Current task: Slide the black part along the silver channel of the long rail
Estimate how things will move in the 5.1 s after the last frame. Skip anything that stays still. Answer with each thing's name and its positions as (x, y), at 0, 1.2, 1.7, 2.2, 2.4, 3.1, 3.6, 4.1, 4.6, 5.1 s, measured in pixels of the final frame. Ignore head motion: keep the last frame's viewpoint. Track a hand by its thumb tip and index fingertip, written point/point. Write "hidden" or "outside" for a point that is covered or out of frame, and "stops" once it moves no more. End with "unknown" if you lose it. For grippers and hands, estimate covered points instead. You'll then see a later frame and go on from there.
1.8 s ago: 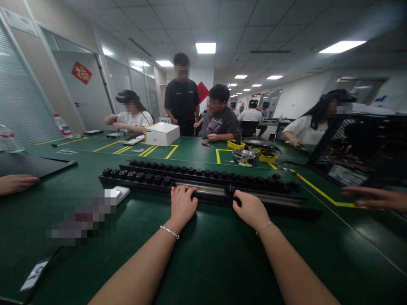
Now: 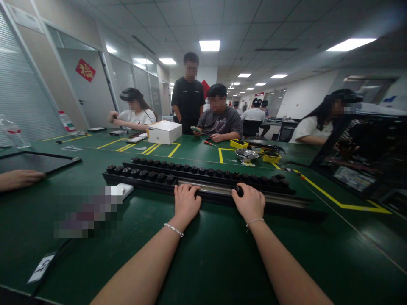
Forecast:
black plastic slider part: (240, 191) (244, 192) (244, 190) (245, 191) (246, 191) (247, 191) (249, 191) (250, 191) (252, 191) (256, 192)
right hand: (235, 190)/(237, 187) (238, 190)/(241, 188) (238, 190)/(241, 188) (240, 190)/(244, 187) (241, 190)/(245, 187) (243, 191)/(246, 186) (245, 191)/(247, 186) (247, 192)/(250, 186) (249, 192)/(251, 186) (252, 192)/(255, 186)

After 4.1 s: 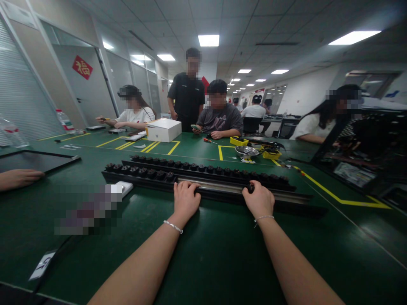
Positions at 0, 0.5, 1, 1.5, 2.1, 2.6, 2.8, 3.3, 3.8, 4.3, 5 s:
black plastic slider part: (251, 188) (253, 188) (256, 188) (260, 190) (264, 189) (266, 190) (267, 190) (270, 189) (272, 189) (274, 189) (279, 190)
right hand: (247, 188)/(250, 183) (249, 189)/(251, 183) (252, 189)/(255, 183) (257, 190)/(258, 184) (260, 190)/(262, 184) (262, 191)/(265, 184) (264, 191)/(266, 184) (266, 191)/(268, 183) (269, 192)/(271, 183) (271, 192)/(273, 183) (276, 192)/(278, 184)

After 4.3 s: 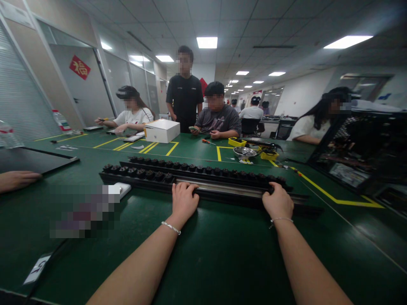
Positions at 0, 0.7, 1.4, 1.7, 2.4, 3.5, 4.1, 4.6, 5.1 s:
black plastic slider part: (271, 190) (276, 191) (279, 192) (279, 192) (282, 193) (292, 194) (296, 196) (301, 197) (304, 198)
right hand: (268, 192)/(270, 184) (273, 193)/(276, 185) (273, 193)/(277, 186) (274, 193)/(278, 186) (277, 193)/(282, 188) (285, 194)/(292, 191) (288, 194)/(296, 192) (292, 194)/(302, 194) (295, 196)/(305, 195)

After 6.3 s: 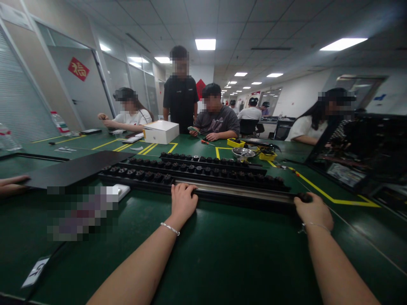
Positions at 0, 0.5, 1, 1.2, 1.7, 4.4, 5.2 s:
black plastic slider part: (305, 198) (308, 199) (310, 198) (312, 199) (315, 200) hidden (361, 233)
left hand: (192, 194)/(197, 189) (193, 195)/(196, 189) (192, 195)/(197, 189) (192, 195)/(197, 189) (192, 195)/(197, 189) (193, 191)/(196, 183) (177, 183)/(171, 173)
right hand: (296, 195)/(307, 195) (298, 196)/(310, 196) (299, 196)/(311, 196) (301, 197)/(313, 196) (304, 198)/(314, 197) unknown

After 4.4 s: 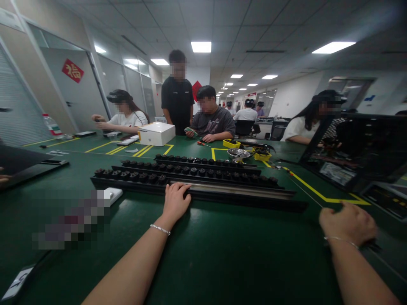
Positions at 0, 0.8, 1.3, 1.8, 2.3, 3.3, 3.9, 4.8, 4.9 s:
black plastic slider part: (162, 179) (168, 182) (171, 181) (171, 181) (172, 181) (176, 181) (177, 182) (181, 182) (181, 182)
left hand: (187, 193)/(190, 185) (171, 185)/(165, 175) (172, 186)/(168, 175) (174, 185)/(169, 175) (174, 185)/(169, 175) (174, 186)/(172, 177) (175, 186)/(173, 179) (175, 186)/(177, 182) (175, 186)/(177, 182)

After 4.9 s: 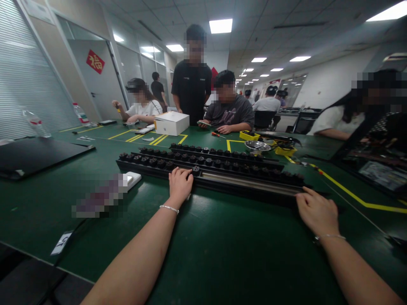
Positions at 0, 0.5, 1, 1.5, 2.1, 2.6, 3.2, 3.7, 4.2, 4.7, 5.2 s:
black plastic slider part: (196, 171) (197, 171) (198, 172) (199, 171) (202, 172) (202, 172) (204, 173) (205, 173) (208, 173) stops
left hand: (190, 175)/(192, 171) (190, 175)/(193, 171) (190, 175)/(194, 172) (191, 177)/(195, 173) (194, 178)/(197, 174) (196, 180)/(197, 173) (196, 181)/(199, 174) (197, 181)/(200, 174) (198, 182)/(202, 174) stops
right hand: (298, 194)/(295, 201) (298, 194)/(294, 200) (298, 194)/(294, 202) (297, 194)/(293, 200) (298, 194)/(293, 201) (285, 195)/(287, 196) stops

